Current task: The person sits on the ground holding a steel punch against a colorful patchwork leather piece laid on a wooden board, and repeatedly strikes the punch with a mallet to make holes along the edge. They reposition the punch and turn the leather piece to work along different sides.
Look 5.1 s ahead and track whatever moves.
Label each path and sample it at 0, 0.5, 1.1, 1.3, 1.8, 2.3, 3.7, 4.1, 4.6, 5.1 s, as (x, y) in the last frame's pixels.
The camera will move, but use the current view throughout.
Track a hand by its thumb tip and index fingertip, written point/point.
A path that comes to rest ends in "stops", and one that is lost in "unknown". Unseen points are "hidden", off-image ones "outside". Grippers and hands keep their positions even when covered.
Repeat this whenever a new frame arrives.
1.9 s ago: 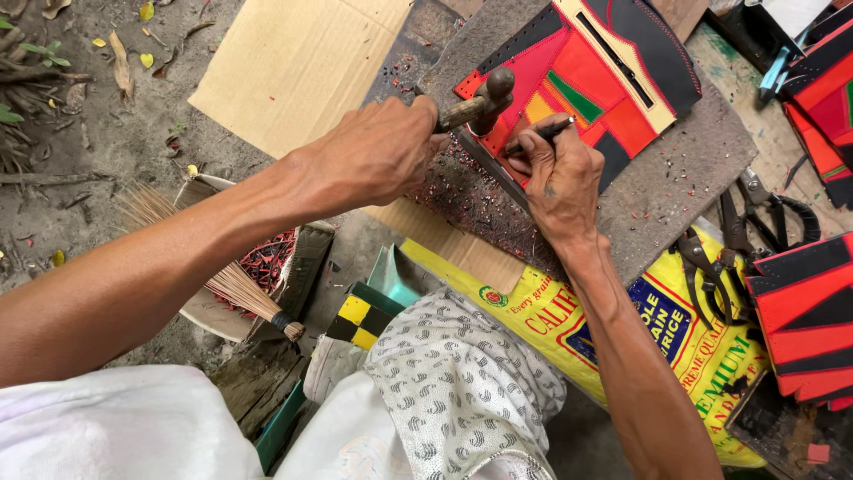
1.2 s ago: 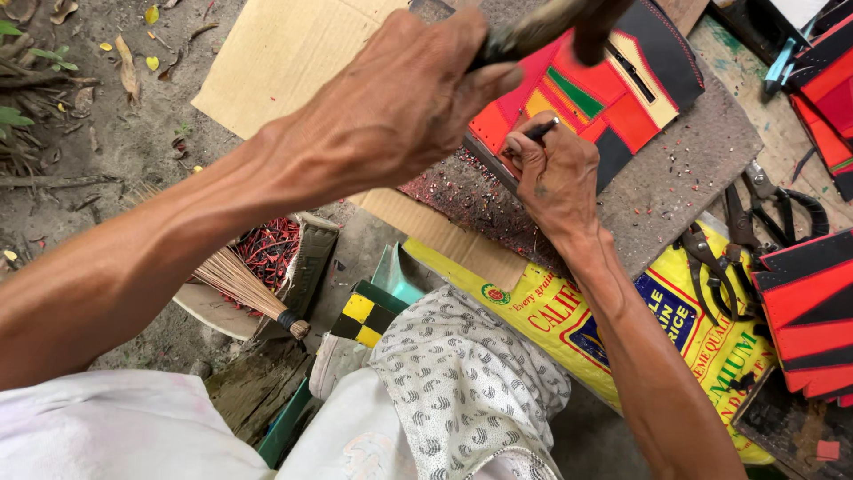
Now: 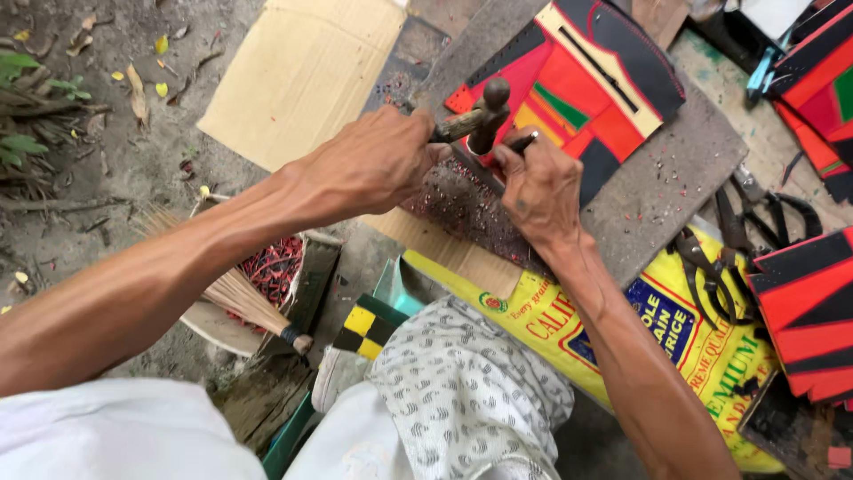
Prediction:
ball-peen hammer with wooden handle: (457, 125) (457, 131) (461, 130) (465, 125) (563, 52) hidden (463, 134) (545, 95) (540, 101) (495, 104)
steel hole punch: (517, 145) (545, 151) (541, 156) (532, 152) (523, 151) (519, 152) (538, 160) (531, 158) stops
left hand: (447, 149)/(408, 150) (446, 157)/(406, 157) (444, 158)/(405, 160) (453, 145)/(416, 141) (528, 102)/(525, 70) (542, 54)/(530, 48) (436, 160)/(408, 154) (515, 132)/(469, 120) (506, 121)/(484, 112) (469, 139)/(431, 136)
right hand: (499, 144)/(513, 151) (526, 146)/(529, 156) (520, 152)/(520, 162) (515, 153)/(520, 163) (504, 148)/(513, 160) (500, 151)/(508, 164) (518, 160)/(521, 168) (514, 157)/(522, 163) (509, 154)/(520, 163) (507, 162)/(514, 165)

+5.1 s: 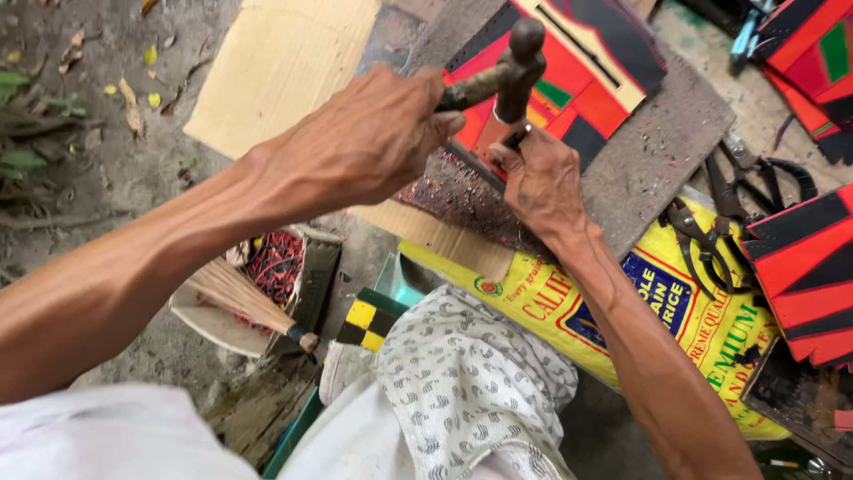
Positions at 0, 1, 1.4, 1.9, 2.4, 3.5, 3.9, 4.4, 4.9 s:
ball-peen hammer with wooden handle: (476, 88) (456, 123) (534, 43) (528, 101) (493, 99) (423, 11) (408, 53) (435, 88) (438, 96)
steel hole punch: (513, 140) (530, 150) (528, 148) (522, 145) (519, 147) (492, 126) (499, 120) (520, 108) hidden
colorful patchwork leather piece: (560, 87) (560, 87) (560, 87) (560, 87) (560, 87) (504, 64) (505, 57) stops
left hand: (452, 124)/(415, 125) (437, 149)/(400, 150) (487, 109)/(451, 99) (509, 122)/(468, 106) (472, 116)/(435, 115) (416, 25)/(414, 25) (416, 92)/(403, 76) (442, 136)/(430, 105) (434, 142)/(423, 116)
right hand: (496, 146)/(503, 149) (510, 149)/(514, 159) (509, 148)/(516, 157) (504, 147)/(517, 155) (503, 147)/(511, 151) (486, 121)/(481, 135) (492, 109)/(488, 123) (535, 85)/(526, 100) (583, 11)/outside

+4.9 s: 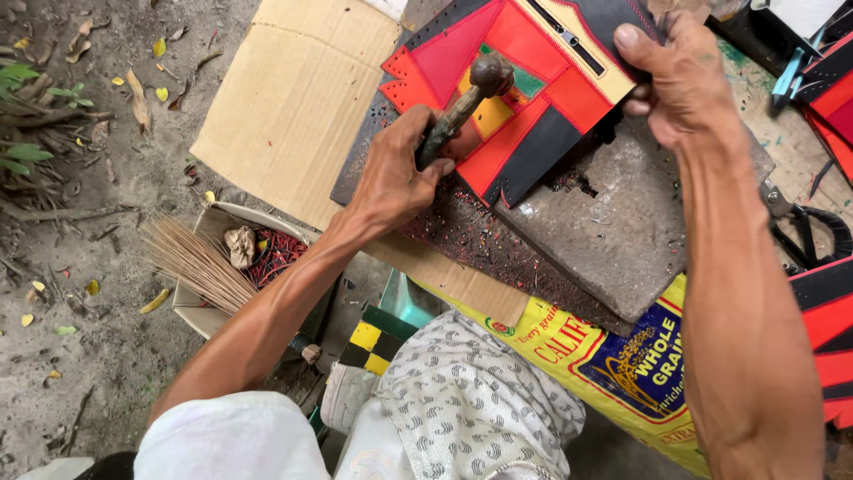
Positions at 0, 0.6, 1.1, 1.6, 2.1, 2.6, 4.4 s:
ball-peen hammer with wooden handle: (454, 116) (458, 116) (471, 112) (475, 110) (476, 109) (464, 60) hidden
steel hole punch: hidden hidden (656, 116) (551, 131) (533, 135) (521, 125) (505, 116)
colorful patchwork leather piece: (526, 80) (518, 77) (510, 88) stops
left hand: (448, 163)/(438, 136) (459, 158)/(443, 135) (462, 149)/(450, 127) (466, 141)/(453, 118) (465, 145)/(454, 117) (457, 109)/(429, 92) (490, 91)/(498, 45)
right hand: (614, 35)/(632, 16) (595, 68)/(628, 13) (700, 53)/(655, 83) (520, 131)/(538, 124) (520, 127)/(521, 129) (504, 116)/(511, 122) (486, 116)/(493, 117)

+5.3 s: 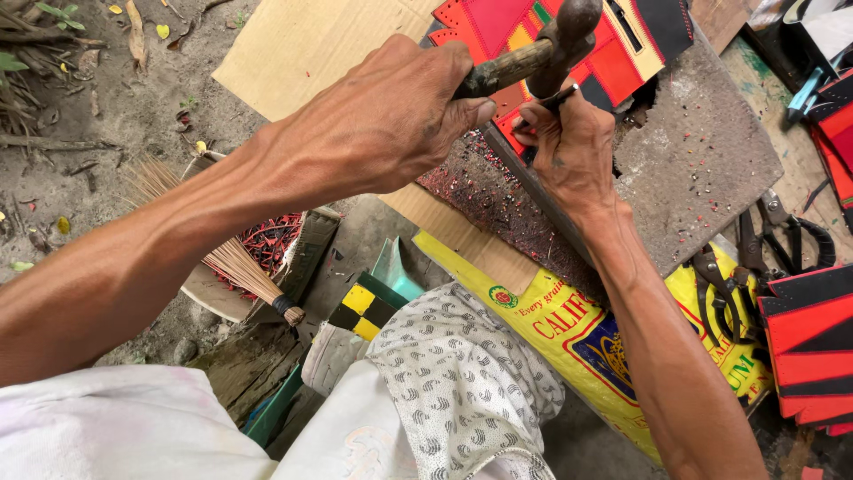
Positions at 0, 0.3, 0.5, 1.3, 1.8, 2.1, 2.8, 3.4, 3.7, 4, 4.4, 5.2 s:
ball-peen hammer with wooden handle: (507, 69) (509, 71) (517, 67) (560, 37) (526, 48) (517, 67) (470, 107) (465, 108) (465, 108) (465, 108) (466, 110) (570, 54)
steel hole punch: (546, 107) (546, 105) (543, 111) (536, 110) (536, 106) (554, 109) (558, 121) (558, 122) (556, 123) (554, 125) (555, 137) (545, 130)
left hand: (490, 110)/(438, 103) (495, 109)/(442, 104) (496, 107)/(442, 103) (542, 75)/(499, 69) (512, 91)/(468, 64) (500, 101)/(447, 93) (454, 129)/(422, 120) (440, 136)/(410, 124) (439, 138)/(409, 124) (438, 139)/(409, 124) (439, 139)/(411, 125) (531, 106)/(492, 82)
right hand: (529, 99)/(532, 90) (525, 102)/(530, 98) (519, 113)/(529, 119) (514, 106)/(528, 110) (513, 106)/(526, 109) (532, 102)/(539, 99) (546, 111)/(544, 125) (540, 121)/(537, 131) (537, 121)/(534, 129) (535, 122)/(534, 134) (534, 132)/(537, 145) (528, 129)/(535, 135)

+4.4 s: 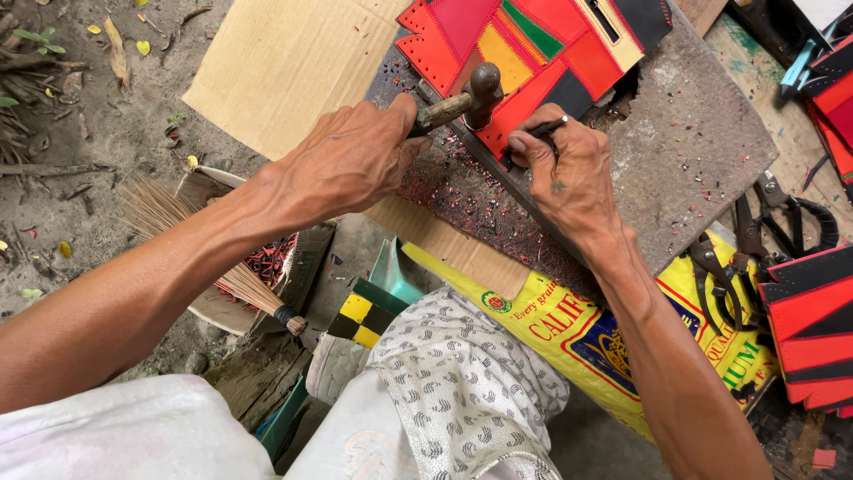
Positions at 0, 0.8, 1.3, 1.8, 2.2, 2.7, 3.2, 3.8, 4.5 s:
ball-peen hammer with wooden handle: (446, 111) (542, 51) (541, 73) (556, 33) (543, 18) (466, 78) (451, 113) (453, 112) (534, 38)
steel hole punch: (540, 132) (530, 125) (531, 124) (524, 126) (522, 127) (524, 126) (555, 119) (539, 120) (529, 116)
left hand: (421, 143)/(391, 131) (505, 110)/(464, 86) (516, 111)/(474, 90) (519, 66)/(486, 44) (523, 58)/(513, 42) (448, 108)/(406, 108) (421, 145)/(393, 131) (423, 143)/(393, 133) (501, 101)/(474, 86)
right hand: (518, 129)/(522, 141) (512, 126)/(520, 131) (511, 123)/(519, 129) (503, 127)/(515, 135) (503, 128)/(518, 135) (504, 126)/(518, 128) (530, 109)/(536, 125) (522, 115)/(524, 125) (507, 116)/(514, 121)

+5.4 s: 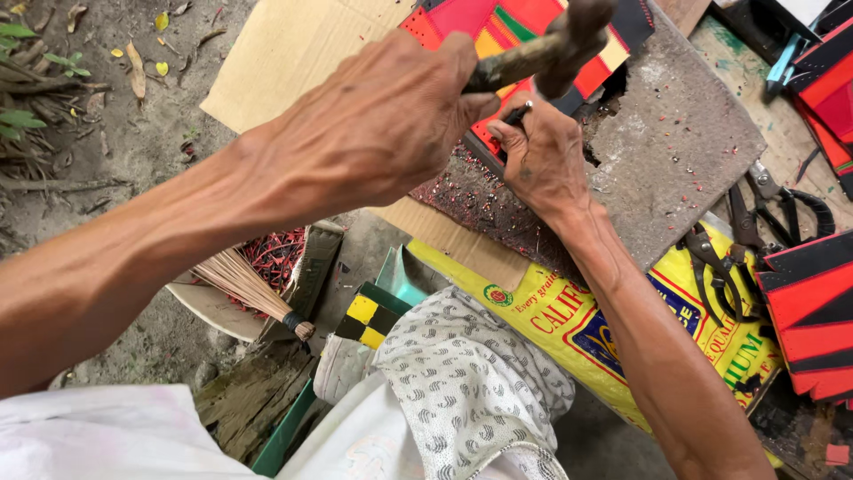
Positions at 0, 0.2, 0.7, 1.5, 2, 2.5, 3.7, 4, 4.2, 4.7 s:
ball-peen hammer with wooden handle: (513, 64) (521, 66) (482, 80) (442, 109) (396, 98) (488, 33) (458, 27) (455, 26) (450, 26) (458, 4)
steel hole punch: (513, 117) (511, 117) (505, 116) (425, 274) (672, 15) (638, 246) (549, 107) (546, 110) (527, 108) (514, 97)
colorful patchwork leather piece: (533, 37) (533, 37) (533, 37) (533, 37) (534, 56) (580, 132) (581, 105) stops
left hand: (484, 101)/(440, 91) (505, 90)/(457, 72) (466, 108)/(423, 111) (431, 139)/(396, 142) (419, 126)/(413, 124) (492, 69)/(478, 64) (467, 64)/(457, 64) (461, 64)/(452, 64) (452, 64)/(437, 65) (453, 39)/(421, 44)
right hand: (493, 120)/(506, 120) (492, 119)/(502, 115) (489, 121)/(503, 115) (480, 221)/(467, 212) (653, 22)/(658, 55) (647, 231)/(631, 239) (551, 95)/(540, 105) (544, 97)/(538, 105) (515, 100)/(512, 107) (499, 92)/(501, 105)

